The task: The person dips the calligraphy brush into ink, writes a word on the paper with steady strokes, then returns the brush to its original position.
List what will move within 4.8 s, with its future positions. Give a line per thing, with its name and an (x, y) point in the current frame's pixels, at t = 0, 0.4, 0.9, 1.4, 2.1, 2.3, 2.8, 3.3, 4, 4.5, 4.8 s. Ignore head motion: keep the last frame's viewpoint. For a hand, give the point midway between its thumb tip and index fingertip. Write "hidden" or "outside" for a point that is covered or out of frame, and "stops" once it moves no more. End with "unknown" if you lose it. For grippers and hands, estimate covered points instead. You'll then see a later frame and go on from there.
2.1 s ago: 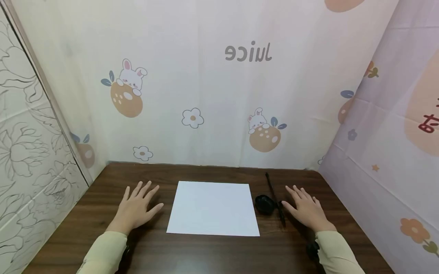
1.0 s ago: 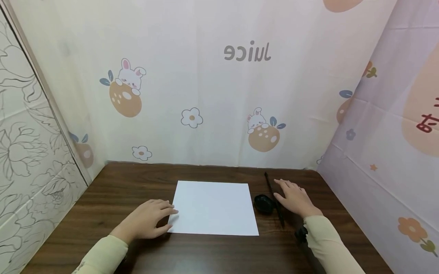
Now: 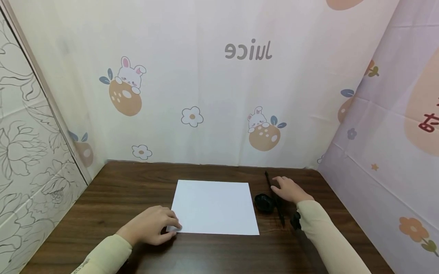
black calligraphy brush: (274, 198) (274, 198) (274, 198) (275, 199) (276, 197) (276, 195) (278, 190) (281, 181) (281, 171) (282, 168) (279, 170)
right hand: (280, 185) (280, 186) (281, 187) (279, 189) (281, 187) (282, 184) (284, 178) (287, 169) (289, 162) (291, 161) (288, 163)

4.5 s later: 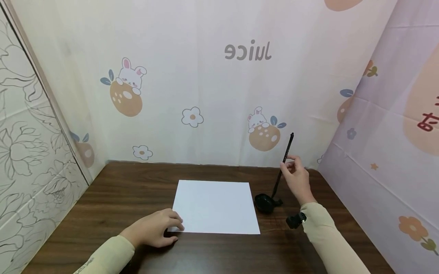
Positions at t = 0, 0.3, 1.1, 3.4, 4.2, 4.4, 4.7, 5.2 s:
black calligraphy brush: (282, 167) (279, 170) (275, 173) (287, 172) (290, 172) (291, 172) (293, 172) (296, 171)
right hand: (291, 160) (288, 162) (284, 166) (300, 165) (303, 164) (304, 164) (306, 165) (310, 165)

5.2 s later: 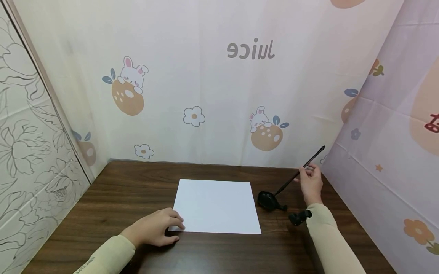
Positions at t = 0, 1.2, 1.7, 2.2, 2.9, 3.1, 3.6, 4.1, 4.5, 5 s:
black calligraphy brush: (298, 172) (299, 162) (290, 158) (271, 155) (241, 154) (233, 154) (216, 155) (202, 160) (194, 163) (190, 165)
right hand: (313, 165) (310, 157) (300, 153) (280, 152) (248, 150) (240, 150) (222, 152) (206, 157) (200, 160) (195, 163)

